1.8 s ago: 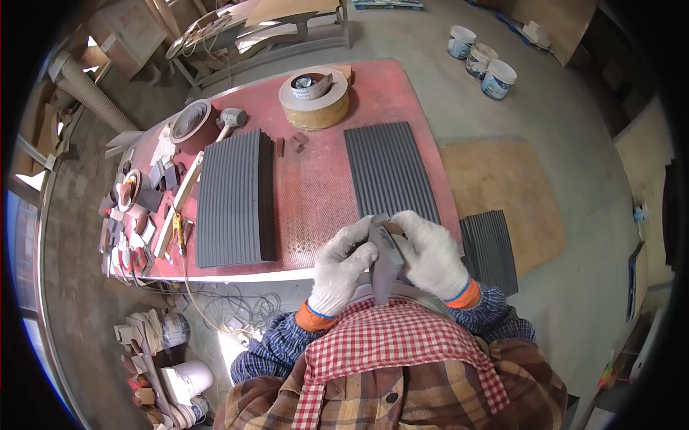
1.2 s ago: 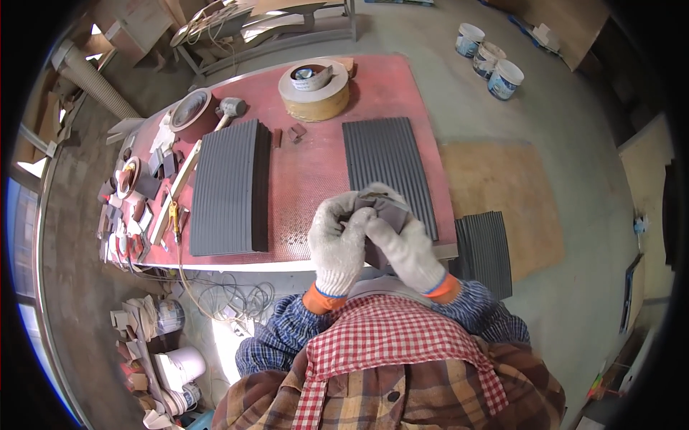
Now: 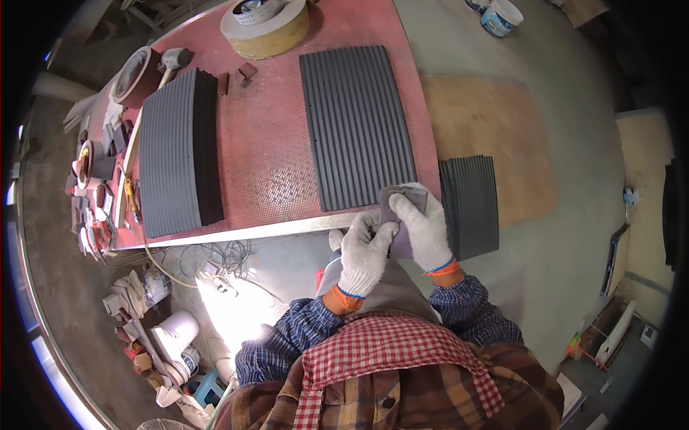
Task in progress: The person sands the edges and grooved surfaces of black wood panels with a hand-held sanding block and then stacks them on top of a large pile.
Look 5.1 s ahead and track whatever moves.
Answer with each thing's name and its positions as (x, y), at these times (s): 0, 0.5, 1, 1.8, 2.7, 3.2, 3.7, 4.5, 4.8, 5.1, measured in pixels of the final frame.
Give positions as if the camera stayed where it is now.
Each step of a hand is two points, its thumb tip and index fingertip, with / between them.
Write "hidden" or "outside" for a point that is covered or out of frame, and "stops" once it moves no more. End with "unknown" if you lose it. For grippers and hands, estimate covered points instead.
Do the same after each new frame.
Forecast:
gray-purple sandpaper sheet: (399, 218) (422, 214) (419, 208) (389, 70) (418, 218) (404, 134) (383, 70) (410, 213) (404, 168) (389, 99)
left hand: (393, 224)/(386, 223) (369, 204)/(364, 190) (322, 149)/(312, 130) (321, 157)/(314, 138) (318, 149)/(314, 132) (319, 153)/(315, 134) (320, 156)/(315, 137) (318, 150)/(314, 131) (319, 152)/(314, 134) (321, 156)/(315, 136)
right hand: (394, 198)/(390, 193) (421, 193)/(430, 192) (415, 187)/(425, 192) (380, 40)/(388, 43) (412, 208)/(423, 214) (399, 131)/(411, 136) (370, 44)/(382, 46) (404, 206)/(417, 210) (399, 163)/(411, 168) (378, 68)/(389, 70)

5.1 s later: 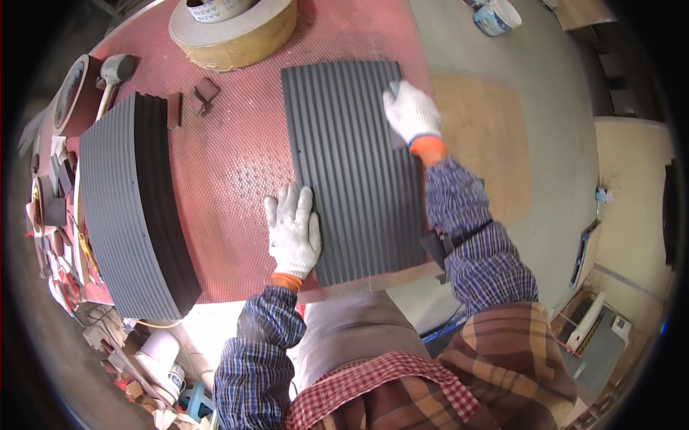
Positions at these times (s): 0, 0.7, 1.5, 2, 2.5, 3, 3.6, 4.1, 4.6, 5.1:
gray-purple sandpaper sheet: (396, 134) (411, 243) (395, 176) (389, 138) (405, 280) (393, 213) (379, 121) (399, 284) (389, 222) (371, 93)
left hand: (313, 217)/(305, 191) (311, 210)/(303, 186) (313, 214)/(305, 188) (312, 214)/(305, 188) (317, 231)/(308, 204) (319, 254)/(309, 221) (318, 258)/(308, 226) (316, 248)/(308, 218) (318, 253)/(309, 221) (320, 261)/(311, 229)
right hand: (388, 92)/(399, 93) (407, 238)/(417, 238) (388, 132)/(399, 134) (379, 98)/(390, 95) (400, 273)/(411, 272) (389, 190)/(402, 194) (368, 81)/(379, 78) (395, 274)/(407, 275) (385, 215)/(398, 218) (357, 55)/(370, 56)

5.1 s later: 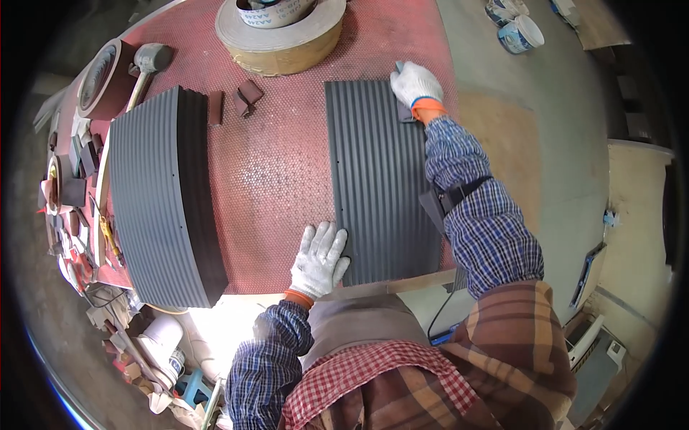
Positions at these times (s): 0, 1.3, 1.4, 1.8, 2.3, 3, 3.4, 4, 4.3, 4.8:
gray-purple sandpaper sheet: (404, 111) (402, 221) (400, 170) (399, 128) (404, 288) (397, 212) (393, 111) (400, 289) (398, 284) (394, 200)
left hand: (345, 262)/(340, 232) (349, 288)/(342, 239) (348, 289)/(342, 240) (348, 290)/(343, 241) (347, 284)/(344, 237) (349, 289)/(343, 239) (349, 291)/(342, 242) (351, 284)/(344, 235) (352, 286)/(346, 239) (354, 290)/(347, 244)
right hand: (395, 74)/(405, 75) (402, 186)/(412, 188) (398, 130)/(409, 132) (392, 91)/(403, 90) (399, 282)/(409, 281) (396, 170)/(406, 172) (383, 72)/(394, 74) (397, 284)/(408, 285) (395, 278)/(405, 278) (389, 158)/(402, 158)

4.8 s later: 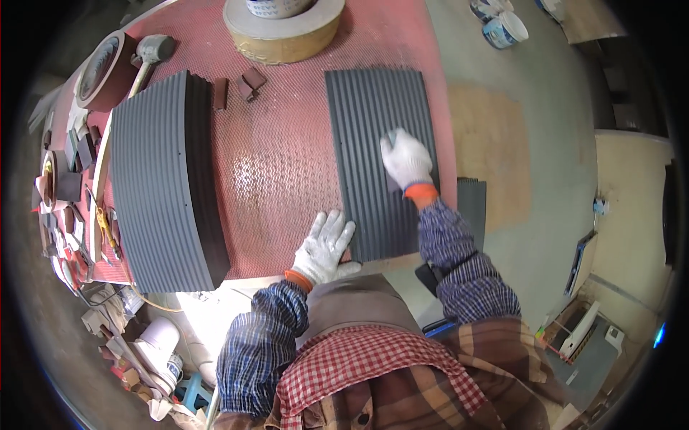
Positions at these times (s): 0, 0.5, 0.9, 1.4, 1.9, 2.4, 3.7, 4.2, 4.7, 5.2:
gray-purple sandpaper sheet: (391, 180) (386, 130) (399, 258) (393, 244) (375, 109) (388, 214) (368, 98) (388, 257) (381, 248) (364, 116)
right hand: (385, 139)/(397, 141) (375, 94)/(385, 91) (394, 246)/(405, 247) (388, 236)/(399, 238) (366, 73)/(375, 72) (382, 180)/(394, 179) (359, 65)/(370, 64) (383, 248)/(394, 248) (378, 240)/(390, 243) (357, 78)/(369, 77)

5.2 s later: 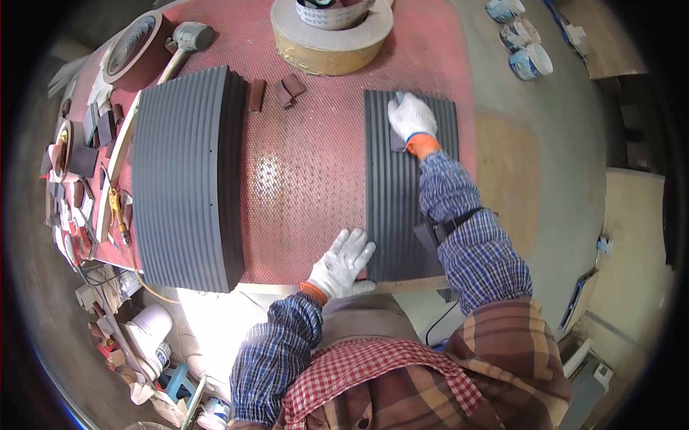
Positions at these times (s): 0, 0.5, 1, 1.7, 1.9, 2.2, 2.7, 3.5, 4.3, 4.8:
gray-purple sandpaper sheet: (396, 139) (396, 231) (391, 286) (391, 138) (392, 120) (392, 227) (389, 290) (384, 125) (383, 296) (380, 264)
right hand: (395, 101)/(404, 101) (395, 194)/(407, 194) (388, 282)/(397, 281) (386, 99)/(396, 100) (383, 86)/(393, 87) (390, 190)/(401, 191) (387, 285)/(396, 285) (379, 87)/(390, 88) (381, 288)/(390, 289) (378, 246)/(389, 250)

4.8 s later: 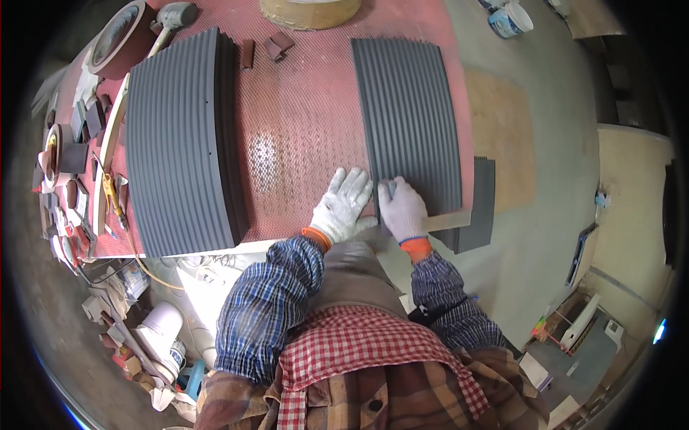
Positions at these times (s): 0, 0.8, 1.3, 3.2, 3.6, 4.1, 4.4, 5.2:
gray-purple sandpaper sheet: (386, 204) (372, 105) (389, 251) (362, 117) (350, 46) (383, 60) hidden hidden
left hand: (372, 220)/(367, 180) (373, 223)/(368, 184) (367, 220)/(363, 195) (379, 221)/(372, 186) (380, 219)/(373, 186) (394, 200)/(394, 177) stops
right hand: (382, 184)/(393, 190) (363, 67)/(374, 67) (386, 230)/(388, 222) (355, 127)/(356, 98) (347, 58)/(353, 39) (382, 75)/(382, 57) (398, 126)/(402, 101) (418, 64)/(419, 50)

